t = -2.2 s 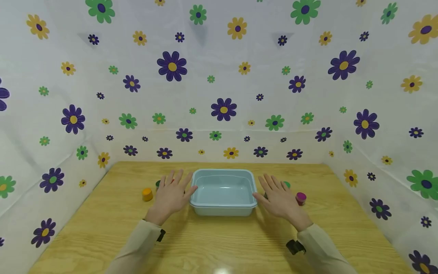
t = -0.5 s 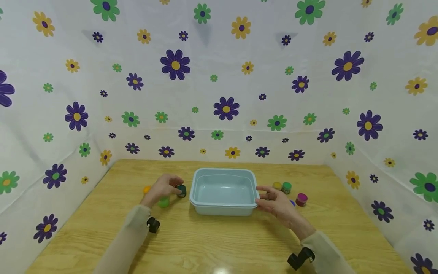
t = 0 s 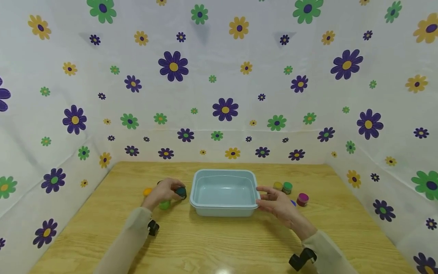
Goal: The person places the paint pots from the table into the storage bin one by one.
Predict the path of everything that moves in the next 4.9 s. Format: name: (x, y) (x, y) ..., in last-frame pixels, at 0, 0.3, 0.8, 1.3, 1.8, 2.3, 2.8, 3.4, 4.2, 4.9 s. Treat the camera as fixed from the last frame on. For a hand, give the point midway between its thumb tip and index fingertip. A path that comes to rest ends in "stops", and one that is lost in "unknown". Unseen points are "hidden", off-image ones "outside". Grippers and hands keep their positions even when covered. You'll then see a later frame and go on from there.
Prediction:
dark teal paint pot: (181, 193) (182, 189) (184, 179) (195, 173) (210, 175) (221, 180) (230, 186) (235, 189) (239, 190) (242, 188)
left hand: (186, 190) (187, 188) (190, 177) (199, 171) (214, 173) (225, 179) (234, 186) (238, 189) stops

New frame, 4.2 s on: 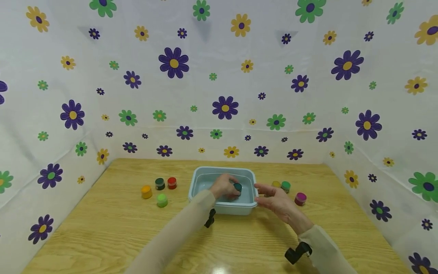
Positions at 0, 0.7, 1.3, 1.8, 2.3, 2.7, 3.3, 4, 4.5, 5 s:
left hand: (240, 188) (240, 185) (240, 184) (236, 181) (231, 177) (221, 174) (203, 169) (183, 179) (170, 188) (169, 195)

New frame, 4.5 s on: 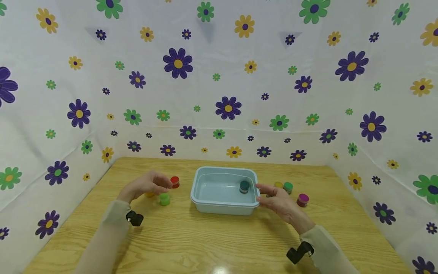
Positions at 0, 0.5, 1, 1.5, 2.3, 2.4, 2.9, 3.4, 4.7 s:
lime green paint pot: (164, 199) (165, 198) (165, 198) (167, 196) (175, 185) (177, 183) (193, 177) (202, 172) (229, 190)
left hand: (173, 187) (171, 194) (170, 196) (171, 193) (181, 183) (183, 179) (198, 172) (206, 169) (233, 189)

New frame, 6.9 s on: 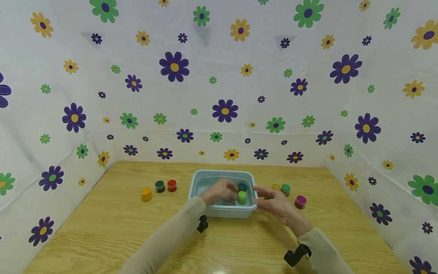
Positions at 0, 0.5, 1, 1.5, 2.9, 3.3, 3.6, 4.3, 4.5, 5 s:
red paint pot: (172, 186) (172, 186) (172, 186) (172, 186) (173, 187) (176, 186) (178, 188) (180, 177) (180, 176) (189, 170)
left hand: (239, 193) (233, 183) (219, 176) (196, 169) (178, 178) (182, 185) (183, 187) (186, 176) (187, 174) (195, 168)

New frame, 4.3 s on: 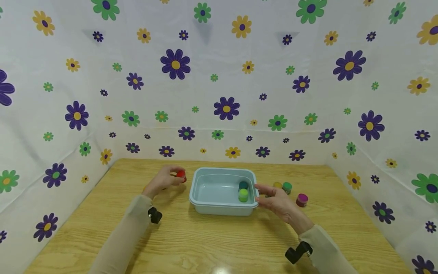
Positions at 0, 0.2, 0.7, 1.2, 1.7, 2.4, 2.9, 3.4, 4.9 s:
red paint pot: (181, 175) (182, 174) (191, 167) (202, 166) (217, 173) (227, 183) (232, 183) stops
left hand: (187, 173) (188, 172) (196, 166) (207, 165) (221, 172) (231, 182) (235, 183) stops

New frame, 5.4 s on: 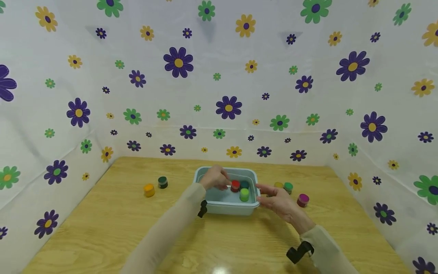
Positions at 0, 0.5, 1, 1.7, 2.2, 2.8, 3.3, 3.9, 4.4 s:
dark green paint pot: (163, 182) (163, 182) (163, 182) (163, 182) (163, 182) (163, 182) (163, 182) (163, 182) (165, 171)
left hand: (232, 182) (228, 175) (216, 171) (197, 169) (187, 169) (174, 167) (167, 172) (168, 180) (170, 169)

